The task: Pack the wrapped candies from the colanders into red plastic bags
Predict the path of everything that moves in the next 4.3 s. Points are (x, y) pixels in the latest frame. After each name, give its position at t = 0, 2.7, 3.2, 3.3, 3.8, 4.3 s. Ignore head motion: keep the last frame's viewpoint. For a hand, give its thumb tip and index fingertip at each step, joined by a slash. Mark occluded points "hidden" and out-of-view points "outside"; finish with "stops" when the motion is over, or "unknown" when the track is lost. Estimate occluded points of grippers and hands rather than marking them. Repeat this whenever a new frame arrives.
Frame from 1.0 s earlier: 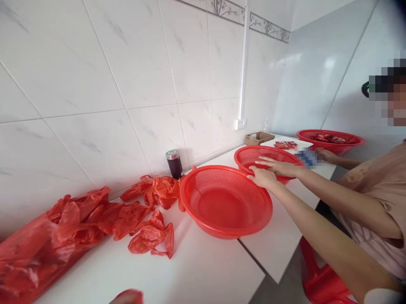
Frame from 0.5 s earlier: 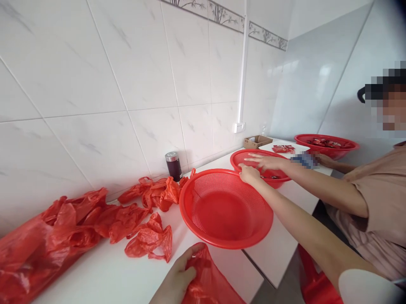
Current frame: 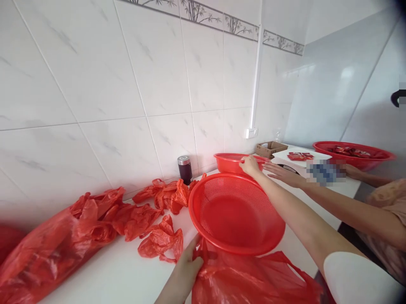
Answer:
red plastic bag: (251, 280) outside outside outside outside outside
red plastic colander: (240, 164) (229, 224) stops
handful of wrapped candies: hidden (247, 230) (247, 245) (245, 242) (216, 229) (222, 235)
left hand: (207, 265)/(205, 232) outside outside outside outside outside
right hand: (240, 163)/(241, 161) (239, 224)/(237, 221) (248, 260)/(240, 243) (249, 256)/(240, 243) (216, 225)/(215, 219) (226, 248)/(221, 234)

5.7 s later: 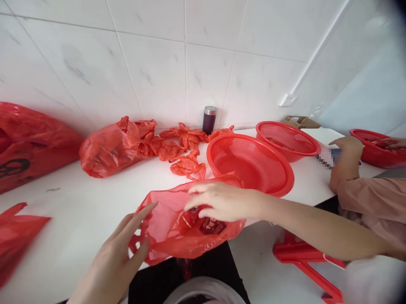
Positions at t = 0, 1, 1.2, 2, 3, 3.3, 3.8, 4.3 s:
red plastic bag: (187, 221) hidden hidden (147, 217) (145, 222) (156, 220) (161, 221) (164, 219)
left hand: (151, 234)/(151, 203) (138, 179)/(140, 140) (187, 194)/(184, 183) (136, 199)/(156, 199) (118, 206)/(120, 195) (155, 220)/(157, 201) (160, 216)/(159, 201) (159, 215)/(157, 207)
right hand: (203, 216)/(188, 212) (223, 122)/(227, 117) (137, 173)/(143, 160) (160, 174)/(150, 168) (186, 184)/(183, 188) (172, 203)/(177, 197) (186, 197)/(182, 196) (192, 197)/(189, 198)

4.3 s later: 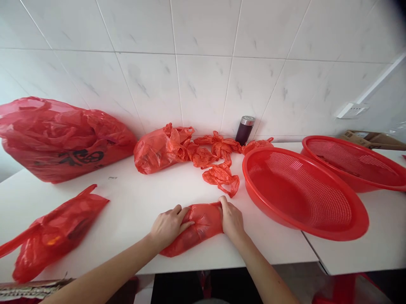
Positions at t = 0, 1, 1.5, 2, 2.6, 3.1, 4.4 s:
red plastic bag: (197, 226) (185, 224) (95, 224) outside outside hidden hidden
red plastic bag: (221, 177) (221, 177) (221, 177) (215, 174) (207, 177) (214, 212) (190, 211)
left hand: (191, 220)/(188, 210) (183, 207)/(181, 213) unknown
right hand: (223, 209)/(220, 210) (225, 202)/(228, 203) (219, 205)/(223, 206) (226, 195)/(224, 189) (223, 229)/(204, 225) (221, 200)/(220, 197) (237, 209)/(222, 188)

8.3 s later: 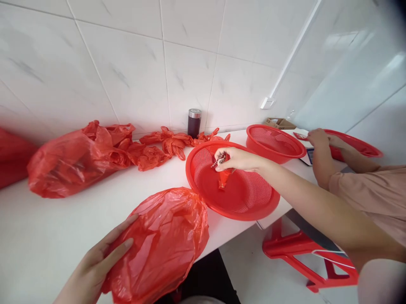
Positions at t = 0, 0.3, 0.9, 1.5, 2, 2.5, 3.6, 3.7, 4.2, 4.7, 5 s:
red plastic bag: hidden (168, 240) (161, 232) (109, 245) (98, 218) (88, 231) (131, 234) (127, 247) (128, 223) (138, 223) (140, 223)
handful of wrapped candies: (222, 165) (168, 211) (173, 219) (141, 237) hidden hidden hidden hidden hidden hidden hidden
right hand: (217, 172)/(217, 164) (169, 226)/(167, 214) (219, 183)/(216, 183) (181, 231)/(184, 215) (157, 144)/(154, 148) (66, 140)/(77, 143) (115, 199)/(109, 199) (119, 202)/(133, 208) (146, 191)/(153, 196) (151, 206)/(154, 205) (160, 203)/(161, 203)

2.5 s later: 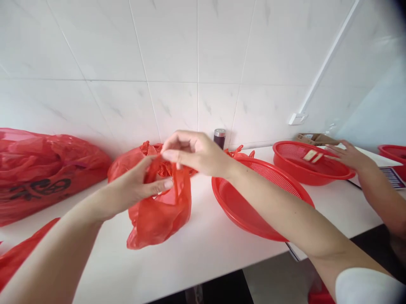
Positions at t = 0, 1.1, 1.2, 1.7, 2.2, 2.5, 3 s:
red plastic bag: (160, 209) (175, 224) (171, 234) (167, 221) (172, 224) (172, 226) (168, 227)
left hand: (170, 178)/(170, 164) (157, 197)/(168, 191) (160, 203)/(169, 199) (129, 226)/(132, 235) (164, 202)/(163, 210) (155, 214)/(166, 205) (149, 213)/(155, 218)
right hand: (162, 156)/(163, 158) (166, 196)/(162, 195) (169, 198)/(176, 205) (180, 197)/(185, 202) (182, 211)/(184, 211) (189, 210)/(190, 211) (190, 208)/(192, 211)

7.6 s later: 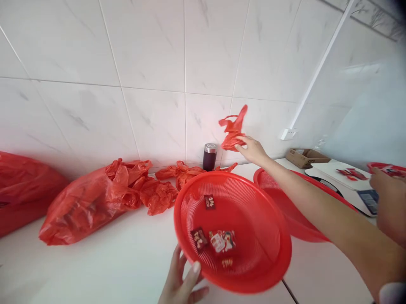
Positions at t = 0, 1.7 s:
red plastic bag: (233, 131) outside
red plastic colander: (232, 230) (254, 229)
right hand: (236, 145)/(235, 138) (213, 293)/(215, 263)

